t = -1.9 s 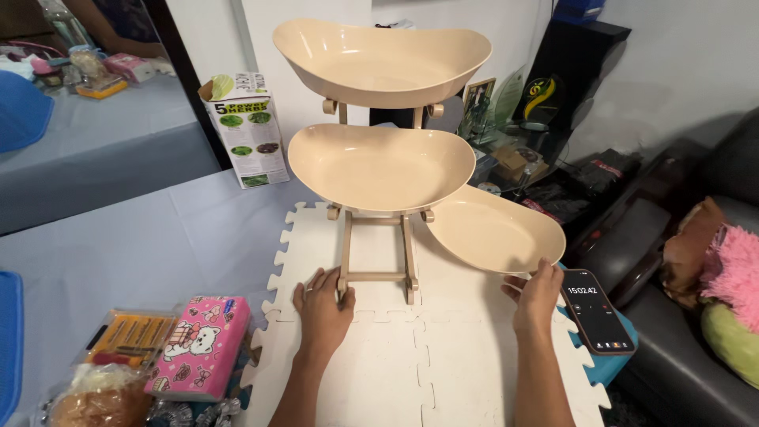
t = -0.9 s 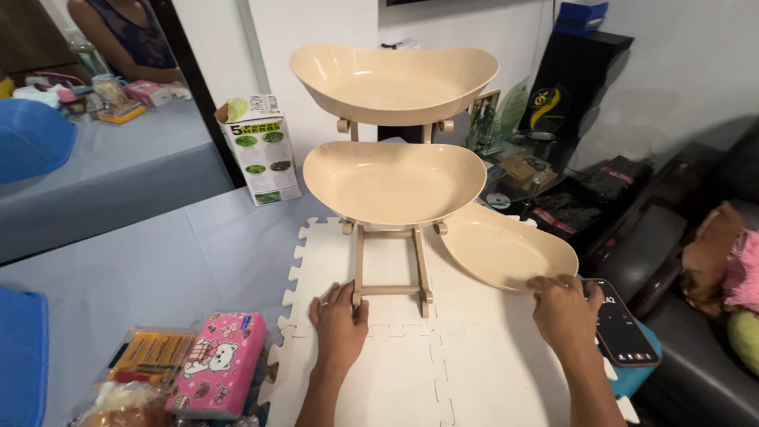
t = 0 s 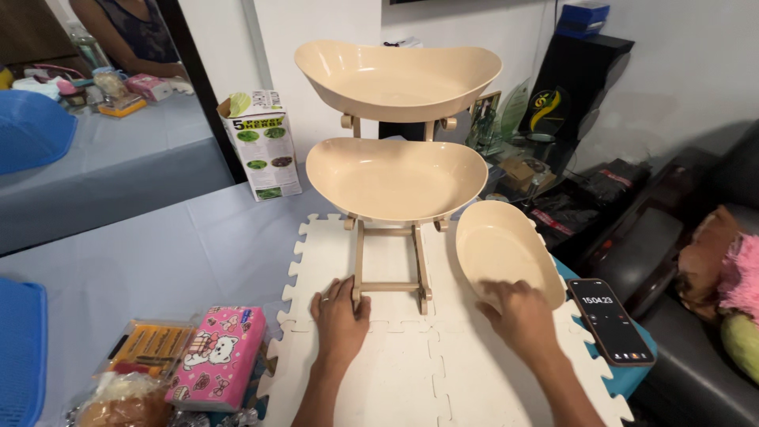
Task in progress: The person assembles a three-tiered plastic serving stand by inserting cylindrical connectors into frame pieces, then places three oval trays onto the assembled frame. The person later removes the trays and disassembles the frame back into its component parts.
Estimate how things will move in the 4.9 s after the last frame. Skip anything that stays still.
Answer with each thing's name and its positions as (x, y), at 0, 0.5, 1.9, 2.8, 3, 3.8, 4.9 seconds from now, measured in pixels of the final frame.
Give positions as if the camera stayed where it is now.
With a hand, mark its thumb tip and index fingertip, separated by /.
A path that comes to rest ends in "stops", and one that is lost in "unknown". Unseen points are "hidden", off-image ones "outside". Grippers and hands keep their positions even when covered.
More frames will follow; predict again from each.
beige oval plastic tray: (396, 179) (406, 176) (510, 255) (505, 257) (505, 257) hidden hidden
beige oval plastic tray: (397, 79) (397, 79) (397, 79) (408, 67) (463, 48) (508, 252) (505, 255)
tan plastic three-tier stand frame: (389, 230) (389, 230) (389, 230) (389, 230) (389, 230) (389, 230) (399, 185)
left hand: (365, 298)/(353, 276) (374, 299)/(363, 273) (377, 301)/(365, 274) (372, 299)/(361, 272) (373, 298)/(362, 271) (373, 302)/(363, 276) (378, 295)/(375, 274)
right hand: (477, 304)/(481, 284) (479, 203)/(481, 182) (487, 305)/(497, 299) (485, 95)/(492, 82) (497, 152)/(508, 143) (476, 297)/(484, 286) (436, 296)/(439, 271)

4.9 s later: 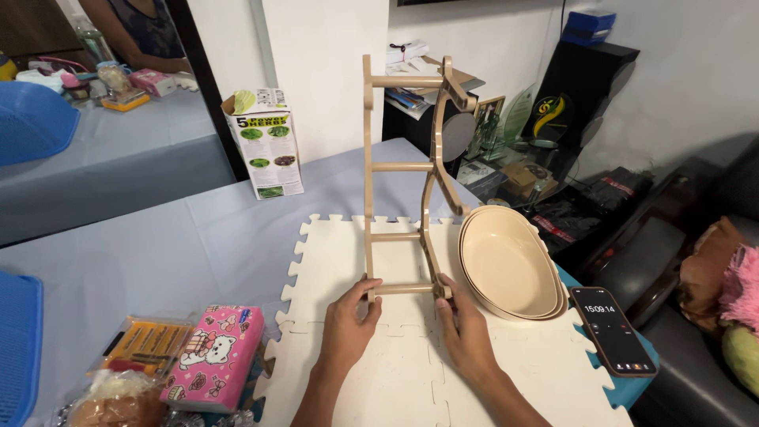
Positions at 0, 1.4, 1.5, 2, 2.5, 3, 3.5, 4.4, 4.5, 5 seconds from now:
tan plastic three-tier stand frame: (403, 190) (357, 227) (356, 224) (358, 220) (363, 220) (356, 226) (353, 231) (381, 234) stops
left hand: (380, 299)/(378, 278) (403, 324)/(402, 306) (401, 318)/(401, 299) (396, 324)/(397, 298) (398, 324)/(401, 306) (396, 320)/(383, 294) (382, 313)/(361, 298) (391, 327)/(387, 298) (397, 325)/(388, 297) (406, 320)/(401, 302)
right hand: (439, 302)/(442, 277) (408, 295)/(408, 284) (408, 286)/(404, 276) (406, 275)/(408, 266) (410, 274)/(410, 260) (415, 281)/(406, 269) (391, 311)/(419, 256) (397, 323)/(403, 303) (395, 304)/(400, 286) (407, 267)/(401, 283)

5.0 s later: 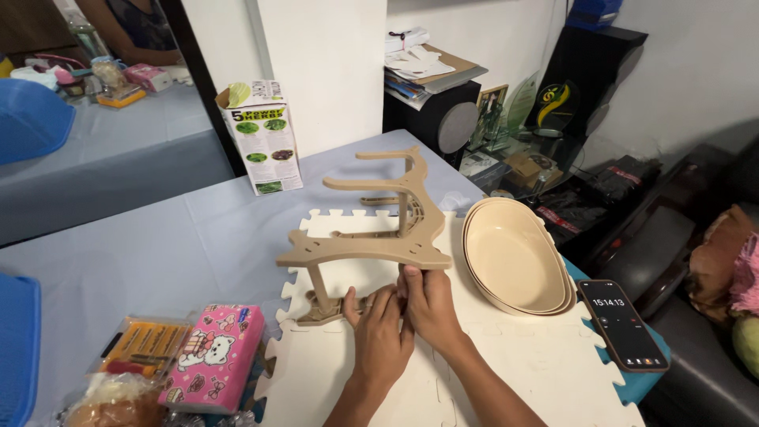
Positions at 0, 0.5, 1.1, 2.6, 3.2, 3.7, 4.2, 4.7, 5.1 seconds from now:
tan plastic three-tier stand frame: (385, 225) (387, 221) (380, 227) (363, 242) (365, 260) (387, 247) (388, 260) (388, 256) (395, 250)
left hand: (409, 315)/(403, 297) (409, 320)/(405, 301) (404, 311)/(392, 294) (349, 305)/(352, 276) (373, 305)/(367, 276) (398, 301)/(392, 284) (403, 308)/(398, 295) (398, 312)/(391, 304) (405, 317)/(396, 309)
right hand: (409, 261)/(403, 278) (417, 255)/(411, 263) (397, 291)/(396, 277) (395, 288)/(412, 248) (393, 301)/(409, 293) (401, 250)/(396, 245) (400, 267)/(397, 267) (401, 255)/(397, 268) (404, 251)/(404, 230)

